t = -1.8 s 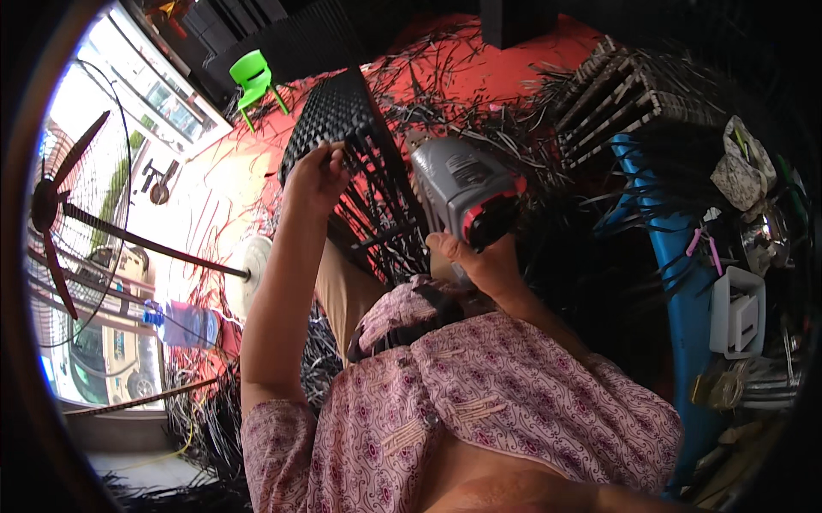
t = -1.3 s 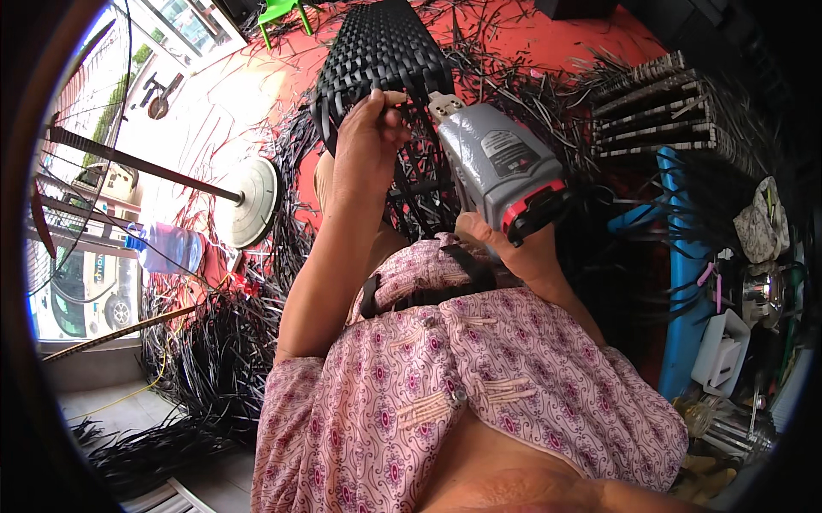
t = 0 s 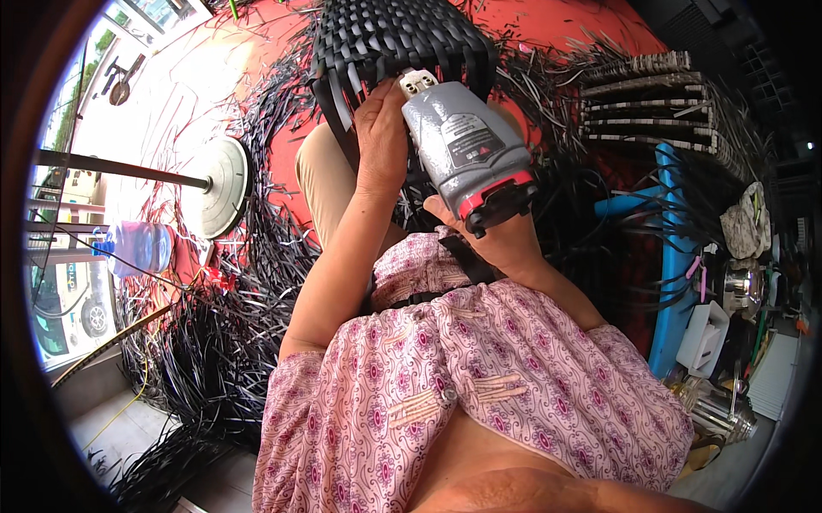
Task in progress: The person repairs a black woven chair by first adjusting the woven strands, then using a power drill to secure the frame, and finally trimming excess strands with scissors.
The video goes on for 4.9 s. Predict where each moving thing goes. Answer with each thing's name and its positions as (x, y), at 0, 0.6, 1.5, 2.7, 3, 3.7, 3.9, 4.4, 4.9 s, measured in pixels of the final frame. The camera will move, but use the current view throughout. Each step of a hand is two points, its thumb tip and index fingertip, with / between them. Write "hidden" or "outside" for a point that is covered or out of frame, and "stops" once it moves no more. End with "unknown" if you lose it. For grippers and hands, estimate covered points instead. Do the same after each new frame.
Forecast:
gray and red staple gun: (462, 147) (457, 147) (550, 155) (551, 157) (514, 161) (442, 154) (444, 155) (444, 156) (435, 155)
black woven chair frame: (401, 71) (399, 69) (404, 99) (400, 100) (405, 84) (399, 75) stops
left hand: (398, 87)/(422, 89) (399, 90)/(418, 88) (359, 61)/(419, 96) (346, 87)/(375, 92) (376, 84)/(405, 94) (379, 97)/(396, 91) stops
right hand: (442, 206)/(448, 180) (438, 201)/(439, 174) (499, 197)/(508, 186) (500, 210)/(513, 202) (471, 227)/(488, 203) (427, 213)/(426, 181) (422, 215)/(422, 179) (419, 212)/(421, 176) (416, 203)/(425, 159)

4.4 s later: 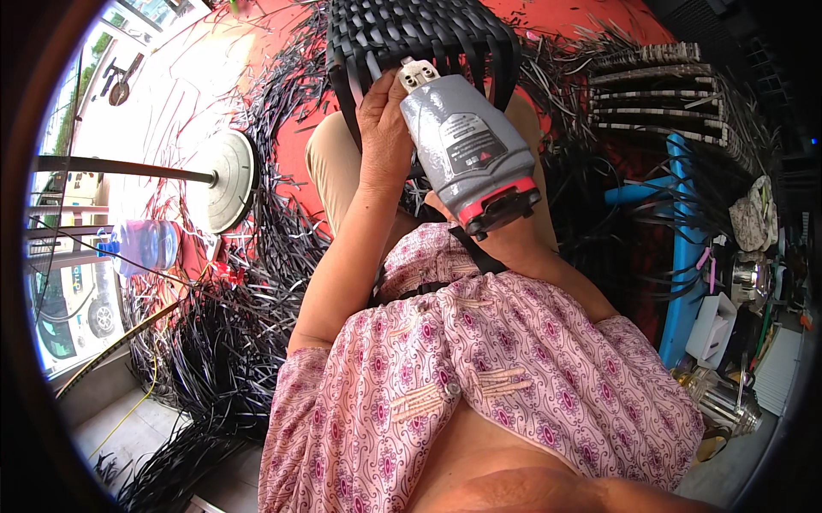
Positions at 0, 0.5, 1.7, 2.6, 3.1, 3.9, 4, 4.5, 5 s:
gray and red staple gun: (465, 146) (458, 146) (588, 149) (587, 146) (510, 146) (482, 144) (478, 142) (473, 132) (457, 139)
black woven chair frame: (419, 62) (418, 60) (441, 79) (425, 82) (412, 79) (418, 68) (418, 68) (422, 55) (421, 53)
left hand: (401, 81)/(419, 78) (398, 83)/(416, 78) (358, 15)/(400, 59) (345, 70)/(368, 85) (364, 76)/(391, 92) (366, 77)/(383, 77) (369, 75)/(385, 76) (381, 68)/(398, 88) (384, 93)/(402, 84)
right hand: (440, 203)/(442, 167) (439, 195)/(448, 149) (537, 186)/(544, 192) (536, 188)/(546, 175) (473, 219)/(484, 188) (449, 219)/(466, 197) (446, 221)/(461, 197) (429, 214)/(446, 179) (444, 198)/(439, 173)

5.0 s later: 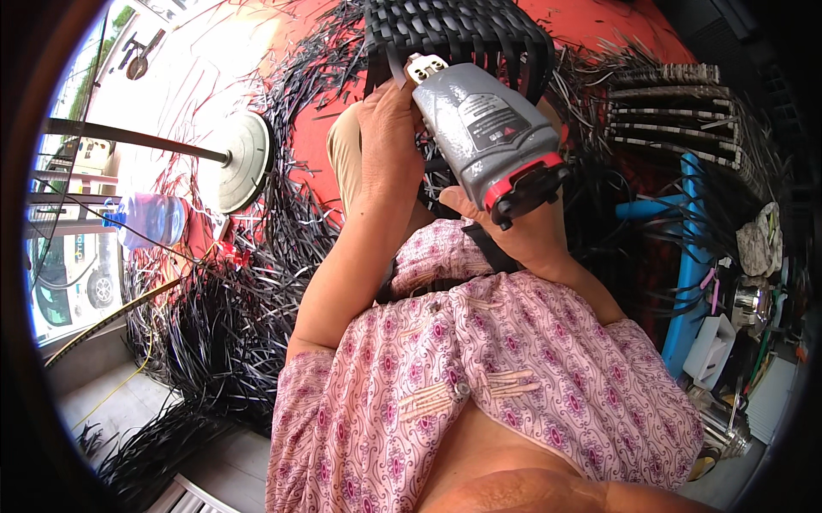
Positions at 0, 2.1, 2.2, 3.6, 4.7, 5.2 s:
gray and red staple gun: (485, 135) (461, 122) (460, 121) (531, 156) (507, 139) (463, 129)
left hand: (416, 84)/(433, 77) (431, 89)/(434, 83) (428, 85)/(433, 86) (375, 73)/(400, 79) (393, 55)/(404, 88) (391, 77)/(402, 76)
right hand: (467, 192)/(465, 166) (447, 170)/(452, 140) (445, 173)/(454, 144) (477, 216)/(502, 201) (465, 206)/(482, 183) (433, 196)/(445, 164)

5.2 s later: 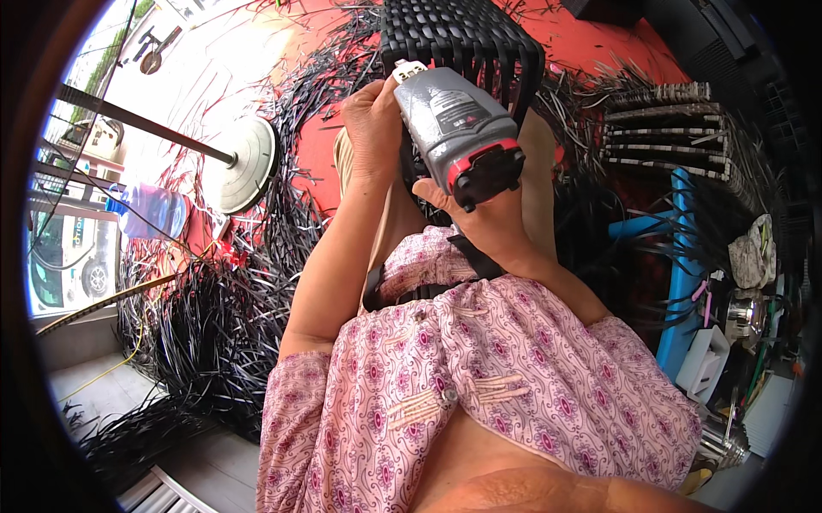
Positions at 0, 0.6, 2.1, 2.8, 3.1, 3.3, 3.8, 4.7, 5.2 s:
gray and red staple gun: (456, 128) (448, 127) (444, 122) (654, 207) (655, 251) (672, 252) (703, 283) (714, 260) (716, 257)
black woven chair frame: (462, 58) (459, 58) (455, 57) (449, 71) (462, 75) (459, 85) (447, 70) (443, 97) (456, 86)
pink-handled scissors: (705, 294) (705, 294) (705, 294) (705, 294) (705, 294) (705, 294) hidden hidden (693, 310)
left hand: (396, 85)/(405, 85) (396, 86)/(406, 90) (400, 76)/(406, 103) (379, 60)/(367, 53) (380, 62)/(363, 47) (372, 57)/(357, 48) (368, 129)/(351, 98) (378, 197)/(365, 161) (378, 198)/(371, 161)
right hand: (426, 187)/(439, 159) (411, 178)/(426, 166) (410, 175)/(427, 151) (644, 213)/(660, 187) (655, 247)/(677, 234) (664, 254)/(691, 247) (701, 273)/(721, 277) (719, 268)/(724, 273) (701, 297)/(706, 299)

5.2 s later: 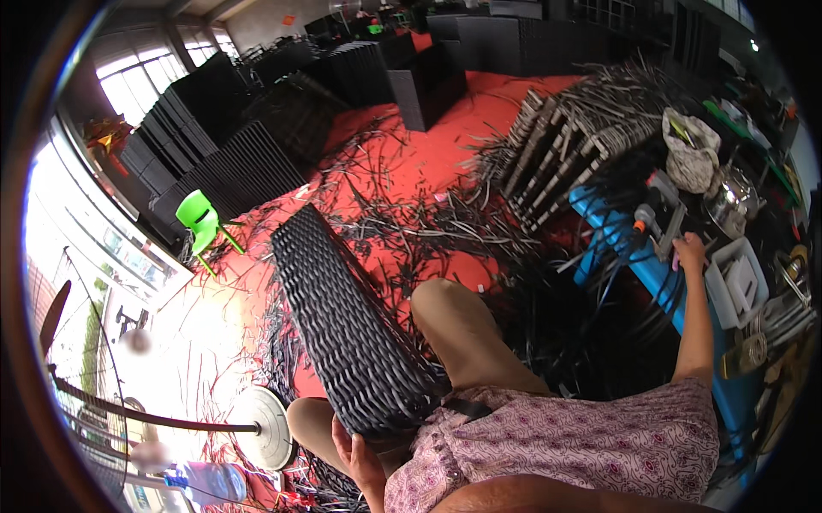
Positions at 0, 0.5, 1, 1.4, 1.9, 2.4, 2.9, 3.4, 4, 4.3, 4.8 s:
black woven chair frame: (349, 327) (347, 327) (340, 336) (340, 333) (347, 341) (335, 334) (345, 347) (345, 338) (347, 335) (337, 332) (344, 343)
pink-handled scissors: (681, 254) (687, 251) (693, 237) (698, 223) (705, 202) (562, 200) (448, 312) (430, 348) (384, 317) (410, 327) (419, 364)
left hand: (357, 439)/(337, 417) (361, 441)/(342, 422) (358, 442)/(340, 422) (356, 442)/(339, 421) (353, 435)/(334, 417) (254, 339)/(256, 326) (251, 363)/(263, 350) (305, 388)/(303, 373) (319, 389)/(326, 378) (378, 380)/(376, 369) (422, 390)/(420, 396)
right hand: (676, 238)/(682, 232) (670, 237)/(672, 236) (673, 238)/(678, 232) (695, 230)/(697, 221) (693, 196)/(695, 197) (576, 206)/(575, 196) (437, 311)/(416, 296) (392, 330)/(383, 303) (377, 310)/(375, 310) (396, 317)/(388, 306) (380, 377)/(366, 373)

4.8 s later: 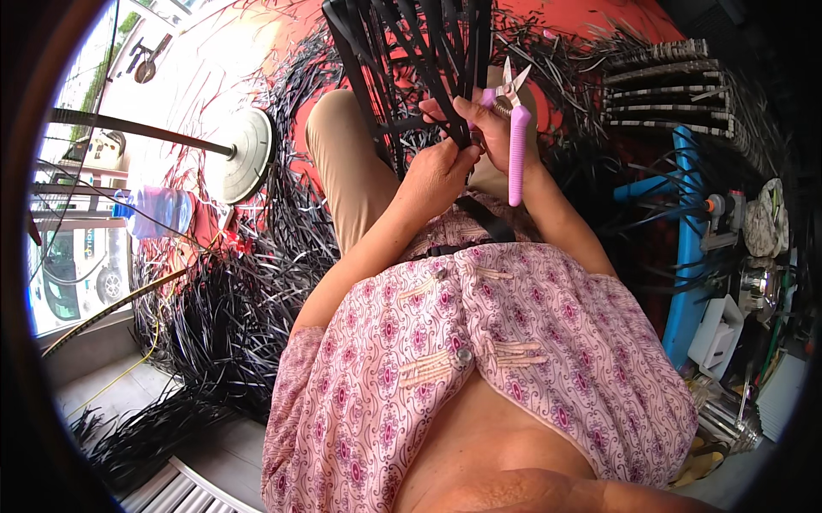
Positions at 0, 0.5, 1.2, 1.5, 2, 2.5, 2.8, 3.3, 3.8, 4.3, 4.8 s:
black woven chair frame: (414, 64) (419, 53) (406, 36) (425, 37) (425, 35) (378, 77) (374, 83) (373, 59) (396, 21) stops
pink-handled scissors: (511, 113) (511, 133) (534, 183) (620, 170) (763, 99) (611, 129) (559, 135) (539, 142) (541, 102) (547, 78) (588, 93)
left hand: (475, 151)/(463, 158) (394, 108)/(374, 102) (445, 111)/(431, 104) (453, 104)/(448, 63) outside outside outside outside (200, 63)/(270, 24) (523, 80)/(497, 31) (487, 70)/(499, 72)
right hand: (455, 99)/(435, 91) (459, 124)/(448, 114) (471, 171)/(441, 141) (536, 166)/(521, 149) (707, 35)/outside (605, 120)/(596, 123) (554, 144)/(551, 150) (535, 158)/(532, 160) (541, 118)/(530, 111) (545, 115)/(522, 68) (611, 133)/(538, 73)

